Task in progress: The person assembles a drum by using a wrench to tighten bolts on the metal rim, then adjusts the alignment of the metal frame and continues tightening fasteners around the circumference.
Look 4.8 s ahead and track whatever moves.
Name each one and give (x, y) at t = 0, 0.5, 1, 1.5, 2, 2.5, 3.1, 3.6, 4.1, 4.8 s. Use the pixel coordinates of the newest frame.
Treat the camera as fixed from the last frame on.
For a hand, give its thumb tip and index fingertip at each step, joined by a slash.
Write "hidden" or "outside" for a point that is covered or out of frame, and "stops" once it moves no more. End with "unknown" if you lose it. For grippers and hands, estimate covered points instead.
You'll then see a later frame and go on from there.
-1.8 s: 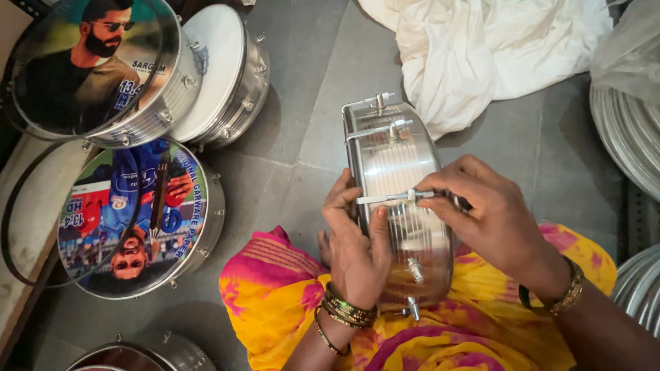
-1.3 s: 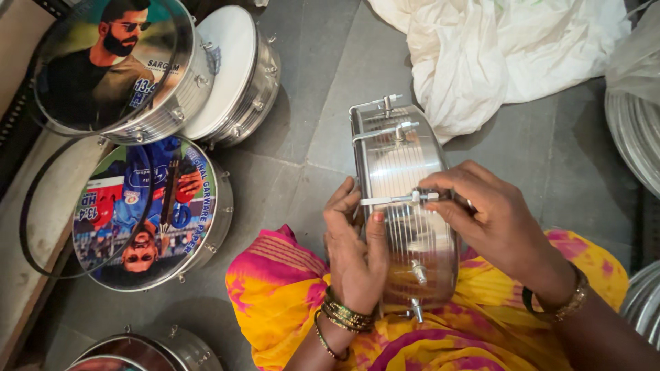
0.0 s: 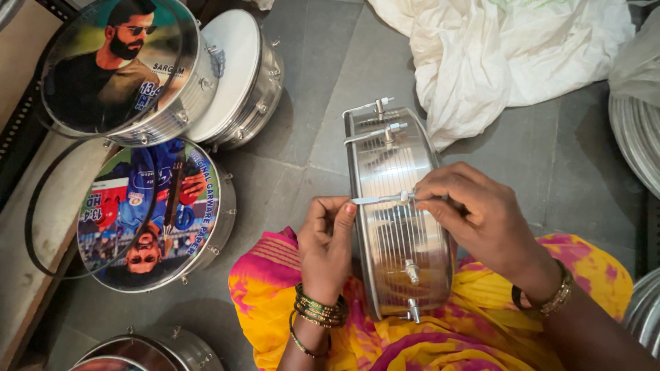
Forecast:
open-ended steel wrench: (456, 206) (454, 209) (455, 206) (450, 200) (449, 202) (447, 204) (483, 205) (503, 219) hidden hidden
steel hook bolt: (390, 199) (391, 200) (391, 201) (391, 199) (393, 201) (389, 200) (424, 194) (439, 200) (417, 212) (413, 180)
left hand: (349, 207)/(348, 207) (348, 203)/(344, 208) (351, 205)/(349, 213) (355, 209)/(352, 203) (358, 209)/(355, 207) (358, 209)/(347, 203) (367, 207)/(359, 196) (368, 215)/(384, 197) (364, 221)/(385, 188) (370, 215)/(371, 180)
right hand: (424, 208)/(421, 193) (421, 208)/(413, 187) (423, 208)/(419, 189) (426, 207)/(417, 181) (422, 206)/(416, 181) (419, 208)/(419, 186) (453, 199)/(444, 181) (470, 213)/(465, 195) (443, 249)/(442, 225) (421, 190)/(429, 167)

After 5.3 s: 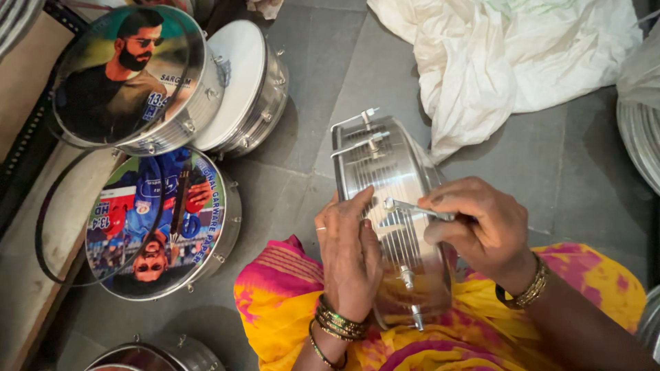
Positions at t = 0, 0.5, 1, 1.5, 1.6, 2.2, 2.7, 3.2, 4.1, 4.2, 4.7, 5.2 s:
open-ended steel wrench: (464, 218) (458, 155) (484, 198) (494, 202) (495, 203) (500, 206) (475, 206) (486, 215) (479, 212) (472, 212) (475, 210) (477, 209)
steel hook bolt: (421, 210) (413, 183) (420, 197) (430, 199) (430, 199) (433, 204) (424, 202) (429, 203) (415, 207) (415, 208) (412, 207) (417, 205)
left hand: (363, 227)/(368, 190) (368, 236)/(385, 198) (359, 228)/(375, 189) (375, 220)/(380, 191) (377, 219)/(381, 191) (391, 224)/(392, 204) (378, 222)/(384, 201) (368, 223)/(377, 195) (377, 215)/(374, 206) (376, 213)/(375, 207) (373, 215)/(371, 208) (381, 216)/(381, 204)
right hand: (424, 222)/(440, 200) (431, 149)/(428, 142) (453, 199)/(449, 192) (460, 202)/(454, 191) (460, 202)/(456, 195) (455, 205)/(472, 184) (436, 201)/(435, 186) (454, 210)/(453, 192) (447, 214)/(436, 200) (446, 217)/(440, 204) (455, 213)/(445, 195) (447, 209)/(438, 195)

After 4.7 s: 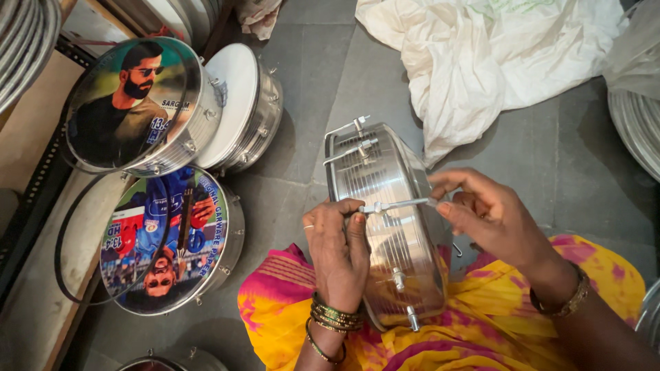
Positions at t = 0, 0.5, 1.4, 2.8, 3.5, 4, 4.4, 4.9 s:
open-ended steel wrench: (461, 205) (462, 203) hidden hidden (455, 194) (434, 189) hidden hidden
steel hook bolt: (398, 205) (402, 203) (377, 205) hidden (362, 198) (374, 188) (355, 190) (330, 154)
left hand: (359, 215)/(357, 208) (366, 215)/(366, 203) (362, 212)/(358, 201) (410, 253)/(336, 186) (411, 243)/(334, 174) (412, 245)/(328, 177) (410, 240)/(317, 176) (417, 241)/(330, 172)
right hand: (443, 209)/(433, 191) (432, 205)/(423, 192) (386, 219)/(384, 196) (359, 205)/(363, 199) (364, 202)/(366, 197) (353, 194)/(348, 188) (339, 194)/(338, 185) (329, 172)/(333, 164)

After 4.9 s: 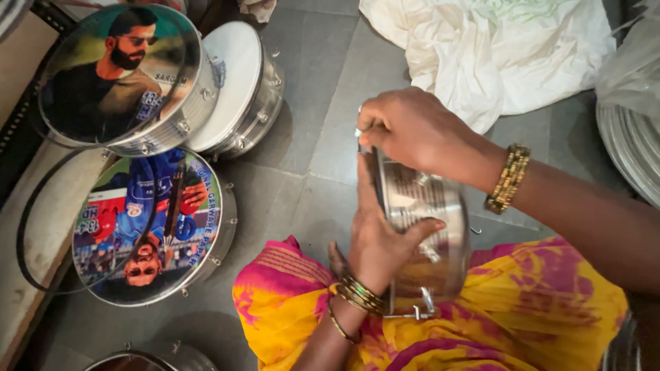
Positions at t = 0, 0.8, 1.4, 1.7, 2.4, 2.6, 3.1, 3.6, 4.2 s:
ribbed steel drum: (416, 214) (419, 211) (416, 215) (402, 213) (394, 191) (407, 182) (427, 191) (408, 195) (398, 205)
open-ended steel wrench: hidden hidden hidden hidden hidden hidden hidden (498, 173) (469, 196)
steel hook bolt: (378, 125) (378, 125) (378, 125) (379, 119) (344, 104) (369, 143) (412, 184) (391, 186) (398, 194)
left hand: (443, 224)/(355, 153) (390, 189)/(363, 149) (380, 188)/(358, 162) (373, 133)/(358, 109) (355, 109)/(334, 119) (373, 147)/(358, 145) (412, 188)/(396, 178) (392, 187)/(375, 183) (395, 198)/(377, 190)
right hand: (358, 151)/(360, 144) (487, 199)/(489, 199) (443, 204)/(437, 199) (426, 230)/(420, 225) (424, 203)/(421, 213) (428, 182)/(419, 185) (439, 168)/(435, 161) (549, 106)/(538, 101) (530, 88)/(507, 83)

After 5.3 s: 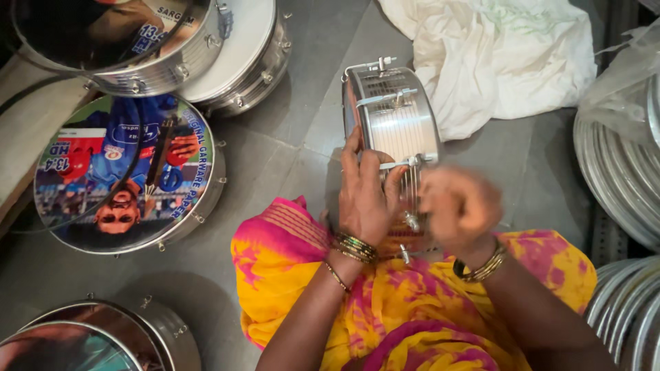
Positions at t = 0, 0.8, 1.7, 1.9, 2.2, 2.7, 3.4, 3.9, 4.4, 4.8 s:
ribbed steel drum: (392, 160) (398, 170) (405, 155) (406, 158) (401, 157) (397, 159) (401, 159) stops
open-ended steel wrench: (423, 180) (436, 178) (506, 169) (506, 129) (456, 112) (438, 110) (443, 157) (462, 118) (440, 133) (493, 183)
steel hook bolt: (405, 163) (403, 161) (414, 168) (415, 171) (414, 171) (416, 172) (411, 167) (411, 171) (411, 170) (409, 166)
left hand: (403, 167)/(384, 156) (403, 164)/(384, 157) (411, 174)/(394, 164) (411, 177)/(393, 168) (413, 174)/(395, 164) (413, 176)/(396, 166) (410, 171)/(396, 162) (409, 174)/(389, 166) (409, 173)/(393, 162) (407, 170)/(387, 162)
right hand: (439, 172)/(429, 166) (445, 207)/(443, 204) (506, 174)/(538, 155) (504, 123)/(536, 73) (449, 112)/(461, 56) (425, 104)/(422, 68) (445, 149)/(438, 142) (474, 104)/(470, 81) (438, 137)/(444, 103) (481, 190)/(489, 200)

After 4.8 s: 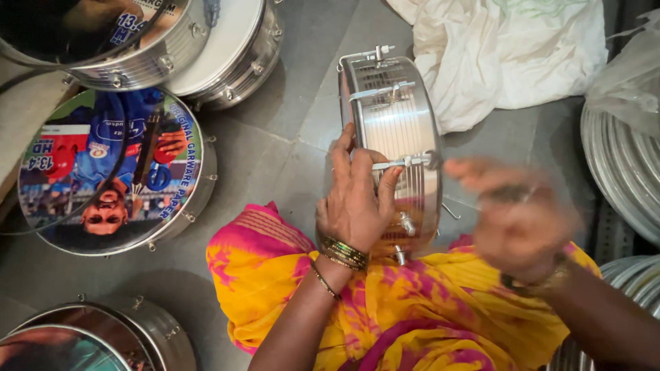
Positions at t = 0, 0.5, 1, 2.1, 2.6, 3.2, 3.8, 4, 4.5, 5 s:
open-ended steel wrench: (485, 183) (419, 117) (424, 108) (433, 110) (416, 113) (441, 206) (413, 119) (424, 120) (459, 122) (423, 131)
right hand: (472, 192)/(480, 202) (419, 91)/(406, 73) (425, 83)/(415, 64) (439, 92)/(435, 73) (413, 94)/(401, 74) (432, 211)/(439, 219) (406, 96)/(397, 75) (426, 171)/(418, 167) (473, 107)/(474, 87) (423, 123)/(418, 100)

